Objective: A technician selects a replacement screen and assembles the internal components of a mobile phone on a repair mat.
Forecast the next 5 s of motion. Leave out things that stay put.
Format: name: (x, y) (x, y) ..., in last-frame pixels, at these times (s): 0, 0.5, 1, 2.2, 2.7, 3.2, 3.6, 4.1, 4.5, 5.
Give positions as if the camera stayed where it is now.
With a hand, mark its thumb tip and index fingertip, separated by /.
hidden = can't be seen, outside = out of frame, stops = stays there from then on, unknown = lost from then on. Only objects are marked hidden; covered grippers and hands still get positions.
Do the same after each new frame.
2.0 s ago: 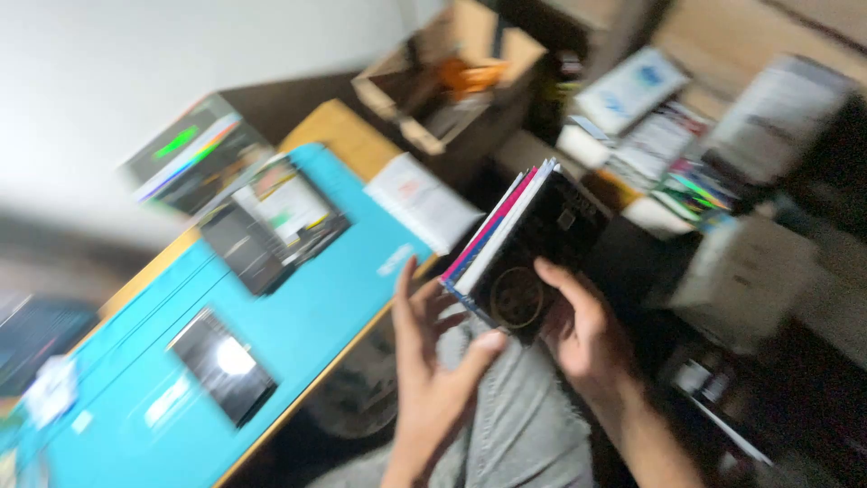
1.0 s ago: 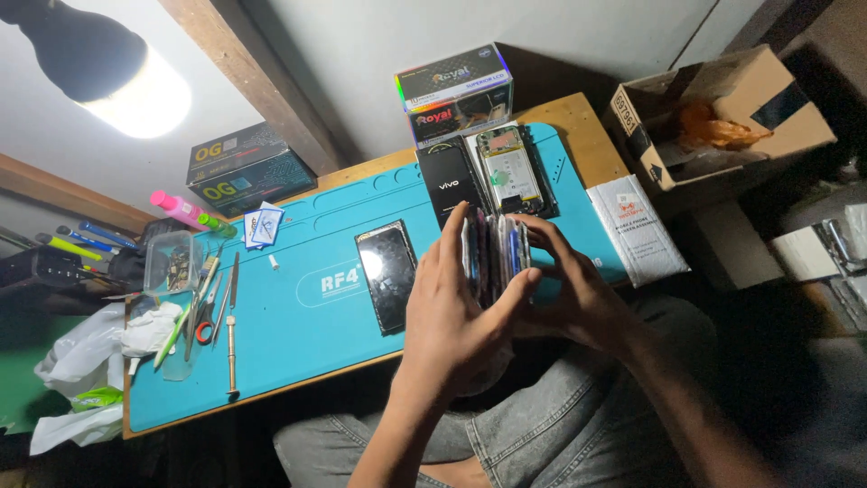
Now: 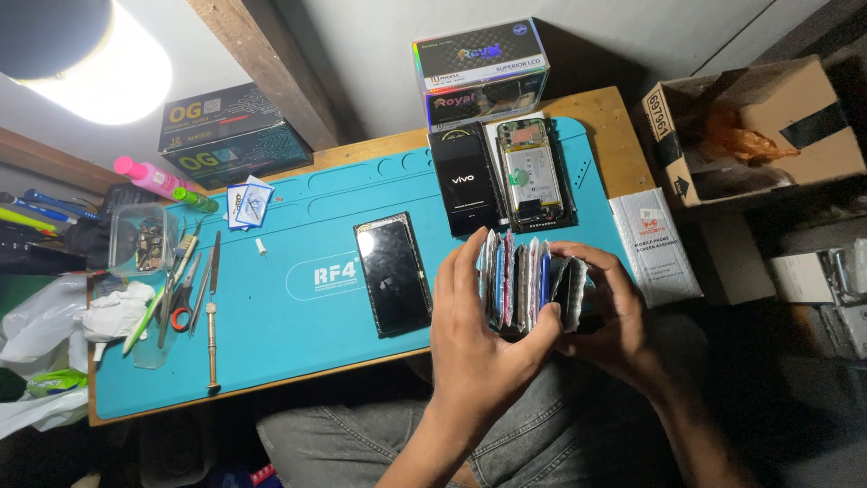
stack of sleeved phone parts with black OG packet: (531, 285) (547, 290) (546, 293) (493, 292) (495, 288) (497, 288) (489, 284) (493, 283) (525, 286) (538, 292)
left hand: (546, 312)/(483, 234) (562, 316)/(499, 237) (565, 317)/(502, 238) (502, 317)/(430, 226) (492, 309)/(435, 222) (499, 304)/(433, 228) (497, 300)/(434, 229) (483, 300)/(443, 233) (515, 312)/(488, 252) (508, 305)/(500, 268)
right hand: (543, 346)/(563, 253) (551, 342)/(589, 293) (547, 351)/(581, 276) (510, 354)/(509, 272) (519, 348)/(526, 267) (536, 341)/(544, 261) (508, 333)/(521, 256) (528, 335)/(558, 244) (511, 355)/(547, 240) (521, 344)/(519, 281)

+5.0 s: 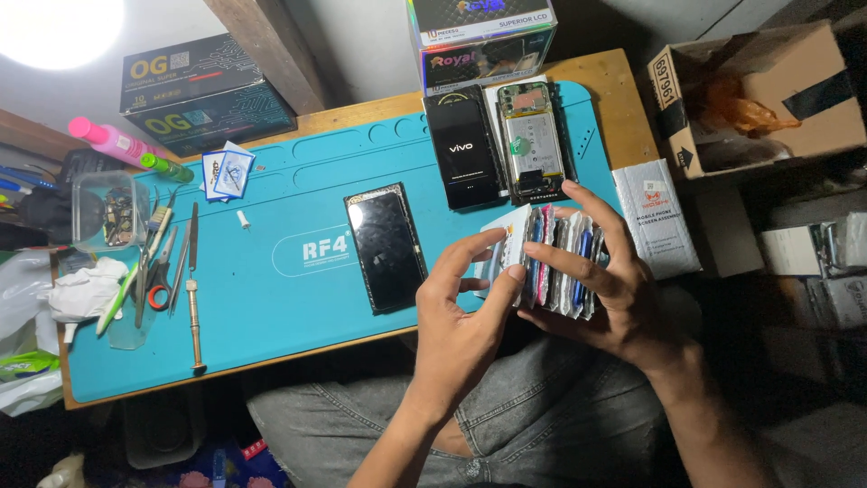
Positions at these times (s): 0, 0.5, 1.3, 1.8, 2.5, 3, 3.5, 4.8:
stack of sleeved phone parts with black OG packet: (547, 260) (544, 263) (541, 262) (540, 260) (545, 264) (557, 268) (564, 268) (538, 261)
left hand: (517, 275)/(507, 235) (492, 274)/(491, 239) (506, 275)/(491, 230) (528, 277)/(501, 230) (495, 268)/(493, 242) (511, 267)/(503, 241) (533, 270)/(516, 247) (533, 278)/(495, 221)
right hand: (525, 314)/(526, 249) (529, 320)/(537, 252) (522, 306)/(548, 248) (521, 312)/(531, 251) (531, 319)/(543, 252) (541, 314)/(553, 255) (547, 324)/(562, 254) (516, 299)/(545, 248)

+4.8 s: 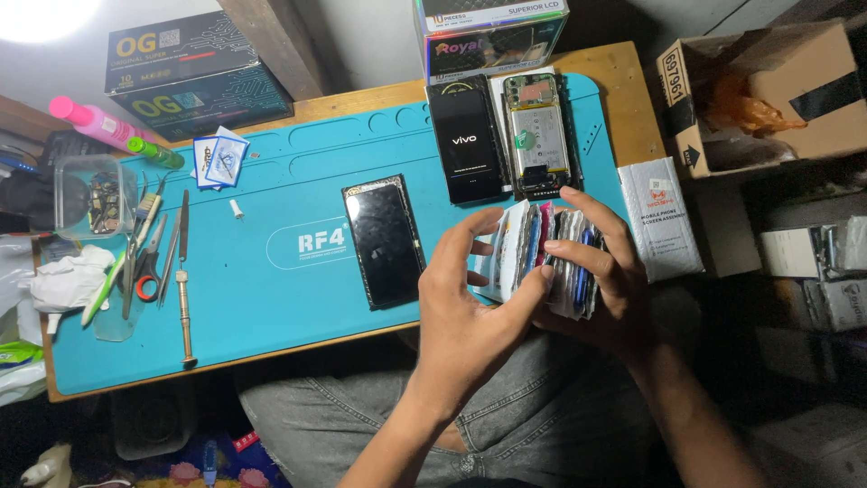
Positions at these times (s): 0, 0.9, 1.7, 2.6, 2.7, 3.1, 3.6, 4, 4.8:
stack of sleeved phone parts with black OG packet: (545, 258) (542, 260) (540, 257) (543, 260) (543, 260) (544, 260) (543, 264) (541, 262) (519, 250)
left hand: (541, 276)/(502, 216) (511, 269)/(483, 208) (548, 270)/(505, 207) (549, 275)/(508, 207) (549, 276)/(508, 207) (548, 276)/(506, 206) (542, 265)/(508, 213) (548, 262)/(512, 215) (567, 300)/(519, 224)
right hand: (519, 296)/(551, 245) (520, 300)/(556, 250) (523, 283)/(559, 243) (522, 305)/(574, 231) (523, 297)/(576, 229) (533, 297)/(584, 228) (530, 292)/(555, 242) (512, 315)/(590, 219) (539, 336)/(585, 220)

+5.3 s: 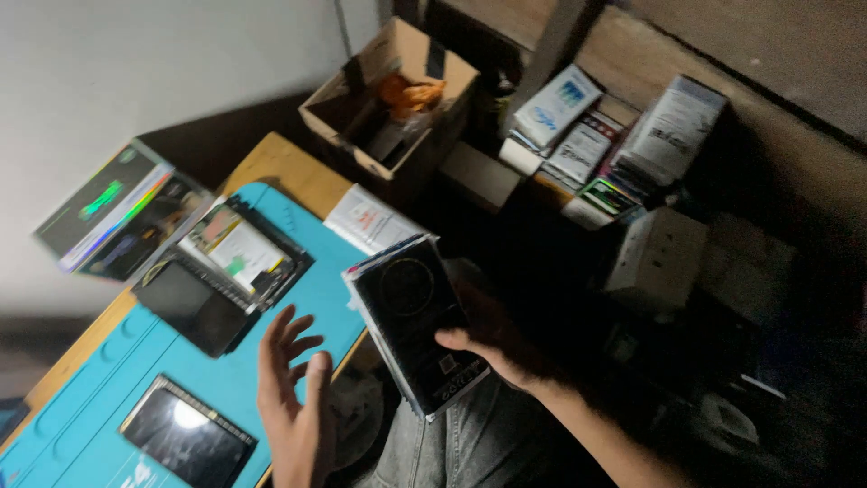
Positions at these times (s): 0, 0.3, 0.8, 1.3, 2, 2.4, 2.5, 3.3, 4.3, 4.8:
stack of sleeved phone parts with black OG packet: (417, 323) (610, 247) (686, 246) (685, 250) (685, 250) (685, 250) (685, 250) (685, 250) hidden hidden
white Royal bubble sleeve: (673, 131) (673, 131) (673, 131) (673, 131) (669, 124) (665, 127) (668, 127) (644, 154) (249, 460) outside
white padded sleeve with black lettering: hidden hidden hidden hidden hidden hidden hidden (586, 160) (248, 473) outside
left hand: (326, 351)/(292, 311) (315, 344)/(284, 325) (318, 338)/(294, 337) (316, 346)/(296, 343) (322, 351)/(302, 348) (326, 351)/(308, 345) (326, 351)/(308, 345) (380, 305)/(363, 286) outside/(153, 477) outside/(119, 484)
right hand: (441, 339)/(422, 291) (644, 261)/(628, 255) (715, 242)/(700, 249) (750, 202)/(787, 188) (680, 130)/(691, 131) (674, 135)/(679, 142) (677, 133)/(681, 138) (663, 164)/(645, 165) (277, 412)/(249, 450) (295, 438)/(339, 483)

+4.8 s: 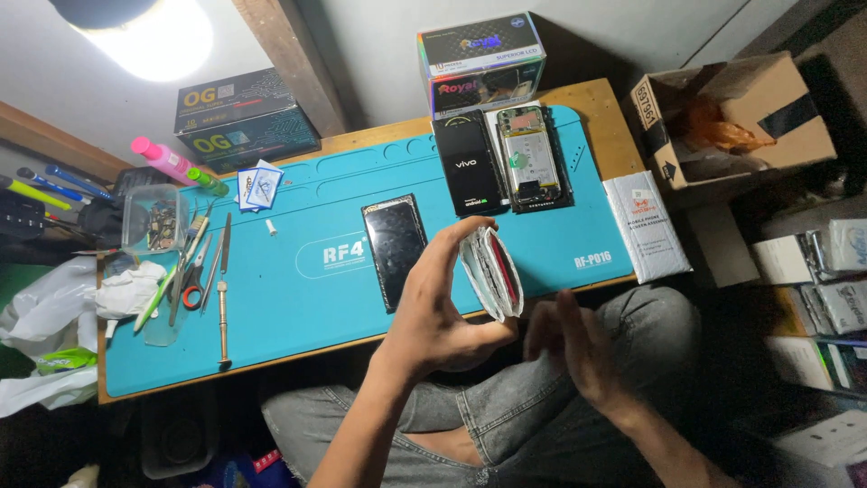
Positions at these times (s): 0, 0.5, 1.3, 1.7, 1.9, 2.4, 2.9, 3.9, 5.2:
white Royal bubble sleeve: (504, 274) (512, 269) (537, 269) (538, 284) (536, 276) (553, 270) (570, 269) (518, 304) (442, 297)
pink phone back cover: (503, 268) (511, 266) (537, 271) (538, 282) (530, 275) (542, 269) (557, 265) (458, 284) (390, 275)
clear bubble wrap pouch: hidden hidden (508, 277) (518, 285) (512, 267) (495, 269) (515, 260) (520, 252) (520, 252)
white padded sleeve with black lettering: (481, 277) (493, 279) (488, 282) (492, 284) (496, 274) (475, 258) (509, 240) (500, 240) (500, 240)
left hand: (513, 326)/(488, 221) (514, 320)/(495, 224) (522, 311)/(492, 232) (531, 310)/(506, 231) (517, 296)/(500, 203) (478, 268)/(448, 242) (488, 265)/(452, 233) (397, 254)/(422, 270) (356, 286)/(365, 264)
right hand: (575, 299)/(532, 356) (505, 330)/(504, 223) (508, 319)/(529, 225) (503, 328)/(519, 237) (510, 310)/(519, 235) (523, 301)/(532, 227) (537, 303)/(554, 218) (495, 334)/(480, 258) (431, 332)/(437, 248)

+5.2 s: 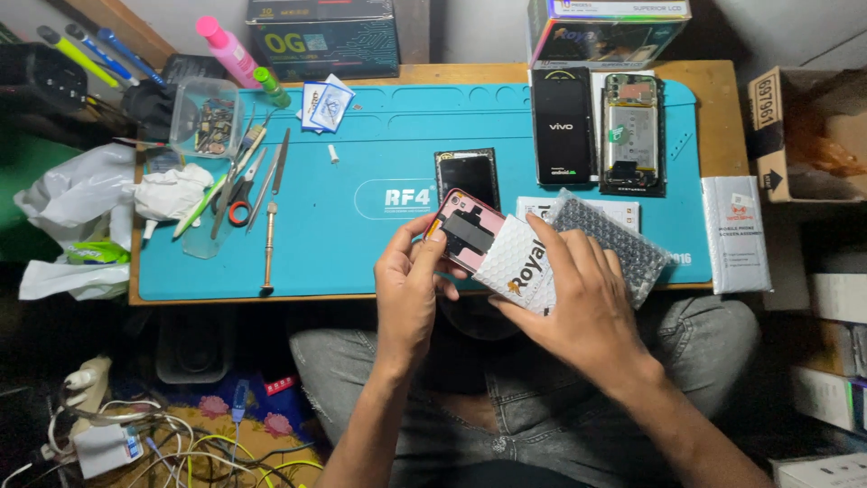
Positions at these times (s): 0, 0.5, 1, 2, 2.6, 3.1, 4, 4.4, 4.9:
white Royal bubble sleeve: (526, 268) (457, 246) (471, 227) (397, 212) (374, 198) (393, 209) (434, 227) (469, 250) (423, 238)
pink phone back cover: (473, 233) (358, 224) stops
left hand: (438, 239)/(446, 216) (299, 234)/(298, 219) (305, 226)/(303, 209) (299, 232)/(306, 197) (306, 231)/(303, 194) (337, 257)/(296, 210) (457, 318)/(418, 233) (472, 286)/(474, 260) (424, 312)/(375, 243)
right hand: (502, 303)/(534, 215) (452, 284)/(452, 199) (461, 271)/(465, 175) (404, 245)/(354, 192) (383, 228)/(351, 178) (361, 229)/(396, 217) (391, 248)/(446, 181) (487, 267)/(503, 202) (409, 251)/(428, 194)

